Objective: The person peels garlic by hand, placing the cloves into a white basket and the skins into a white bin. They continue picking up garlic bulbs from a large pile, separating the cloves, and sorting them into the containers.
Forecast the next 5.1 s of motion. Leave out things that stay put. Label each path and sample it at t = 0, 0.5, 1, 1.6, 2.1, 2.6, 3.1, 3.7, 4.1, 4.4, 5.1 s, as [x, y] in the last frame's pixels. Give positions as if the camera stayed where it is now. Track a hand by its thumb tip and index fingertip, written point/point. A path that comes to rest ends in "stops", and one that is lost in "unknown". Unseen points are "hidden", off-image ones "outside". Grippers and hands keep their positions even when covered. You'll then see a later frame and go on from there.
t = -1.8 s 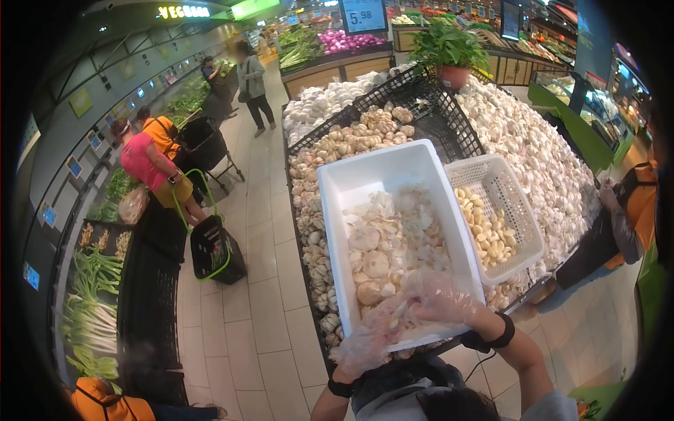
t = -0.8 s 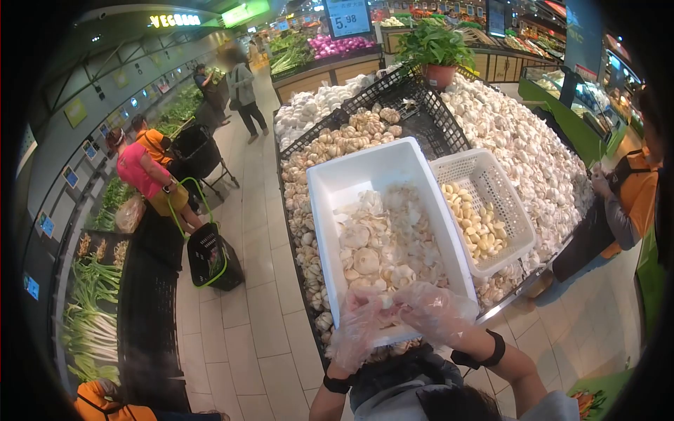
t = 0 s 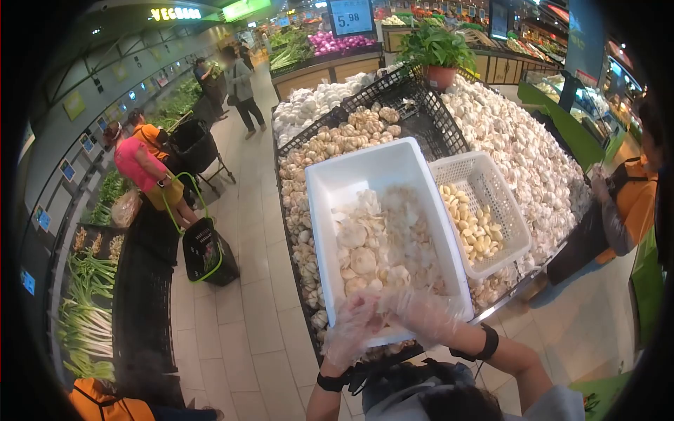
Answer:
pale garlic clove: [379, 303] [384, 311] [386, 321] [380, 306] [390, 312] [384, 308] [386, 312] [387, 311] [383, 312] [375, 313] [381, 306]
left hand: [375, 304]/[377, 301] [391, 314]/[392, 304] [391, 319]/[392, 314] [381, 307]/[382, 295] [389, 313]/[392, 302] [380, 308]/[383, 299] [387, 312]/[389, 302] [387, 312]/[390, 303] [385, 312]/[388, 302] [364, 307]/[376, 302] [383, 322]/[382, 307]
right hand: [399, 321]/[391, 313] [398, 314]/[399, 309] [407, 298]/[406, 290] [409, 309]/[397, 302] [406, 311]/[403, 305] [404, 313]/[401, 308] [402, 318]/[404, 313] [403, 315]/[405, 311] [396, 315]/[399, 309] [395, 313]/[396, 306] [394, 311]/[384, 301]

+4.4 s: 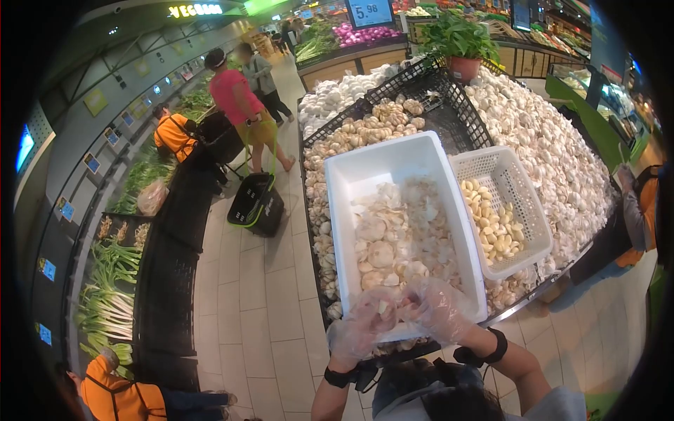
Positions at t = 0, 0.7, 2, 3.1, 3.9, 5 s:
left hand: [374, 302]/[387, 297] [394, 318]/[395, 303] [392, 309]/[393, 290] [384, 304]/[387, 299] [385, 314]/[388, 309] [391, 309]/[392, 309]
right hand: [405, 310]/[406, 303] [404, 308]/[396, 297] [417, 303]/[406, 288] [401, 314]/[401, 313] [396, 316]/[401, 312] [407, 314]/[403, 309]

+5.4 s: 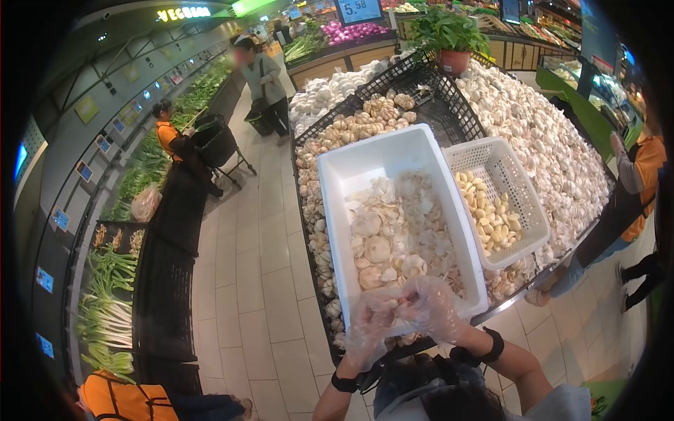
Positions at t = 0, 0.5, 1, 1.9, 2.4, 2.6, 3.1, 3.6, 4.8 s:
pale garlic clove: [396, 306] [374, 292] [402, 300] [407, 309] [406, 304] [407, 305] [406, 304] [386, 293] [402, 299]
left hand: [390, 306]/[392, 307] [367, 290]/[379, 287] [390, 303]/[391, 291] [400, 306]/[404, 295] [395, 298]/[400, 296] [397, 303]/[399, 296] [401, 311]/[400, 300] [380, 288]/[390, 289] [397, 303]/[395, 291]
right hand: [401, 306]/[406, 300] [422, 291]/[414, 281] [405, 303]/[406, 298] [411, 308]/[411, 304] [416, 303]/[415, 298] [420, 304]/[418, 299] [412, 310]/[417, 303] [412, 308]/[419, 302] [418, 303]/[416, 297]

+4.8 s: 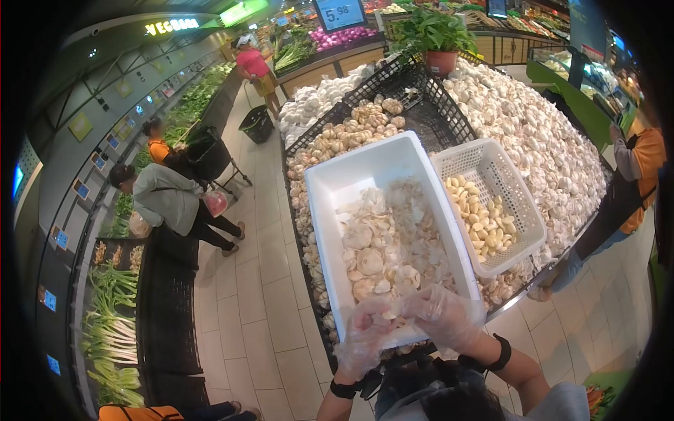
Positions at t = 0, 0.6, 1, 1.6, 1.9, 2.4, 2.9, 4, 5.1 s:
pale garlic clove: [392, 314] [393, 314] [399, 317] [399, 316] [398, 317] [397, 317] [398, 317] [387, 313] [525, 227]
left hand: [388, 318]/[385, 306] [394, 315]/[391, 304] [396, 315]/[395, 307] [393, 315]/[395, 305] [391, 313]/[396, 304] [394, 320]/[401, 307] [393, 317]/[398, 305] [391, 313]/[388, 301] [391, 309]/[399, 310]
right hand: [409, 317]/[406, 312] [407, 319]/[408, 316] [403, 321]/[407, 313] [406, 322]/[411, 315] [409, 319]/[411, 314] [409, 315]/[408, 314] [411, 316]/[398, 310] [434, 287]/[428, 281] [537, 240]/[526, 223]

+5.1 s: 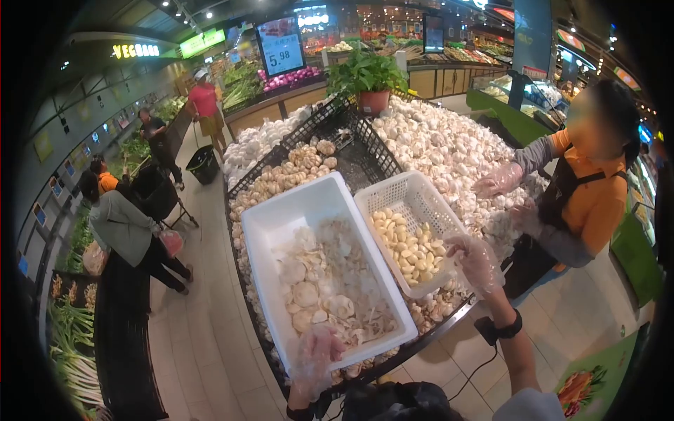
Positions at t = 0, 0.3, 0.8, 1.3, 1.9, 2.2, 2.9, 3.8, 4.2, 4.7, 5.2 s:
unpeeled garlic piece: hidden hidden hidden hidden hidden [305, 276] [318, 343] [321, 344] [325, 346] [319, 334] [325, 338]
left hand: [324, 333]/[334, 334] [315, 334]/[326, 333] [291, 344]/[304, 341] [293, 346]/[305, 346] [299, 342]/[312, 343] [299, 344]/[310, 343] [306, 343]/[314, 336] [325, 344]/[322, 336] [328, 346]/[325, 341] [317, 348]/[315, 335] [327, 345]/[327, 338]
right hand: [462, 257]/[448, 243] [428, 257]/[413, 251] [321, 278]/[321, 273] [305, 270]/[300, 260] [314, 257]/[318, 253] [316, 272]/[321, 271] [336, 348]/[321, 337] [321, 355]/[321, 343] [324, 356]/[323, 344] [327, 346]/[316, 326] [326, 346]/[322, 339]

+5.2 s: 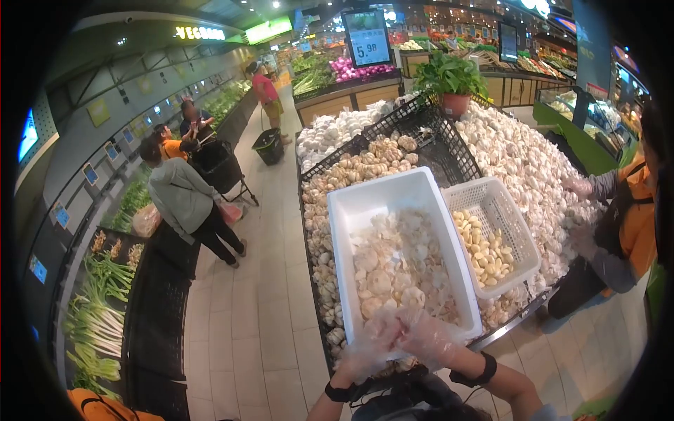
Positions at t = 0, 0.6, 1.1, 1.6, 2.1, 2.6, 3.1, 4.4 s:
left hand: [399, 332]/[398, 326] [393, 327]/[392, 318] [390, 324]/[394, 312] [390, 321]/[398, 313] [388, 322]/[390, 324] [387, 316]/[389, 318] [390, 316]/[390, 324] [398, 319]/[393, 318]
right hand: [398, 333]/[395, 326] [405, 340]/[399, 330] [409, 313]/[407, 299] [402, 321]/[392, 296] [406, 324]/[391, 305] [401, 330]/[394, 320] [395, 334]/[393, 326] [400, 328]/[395, 326]

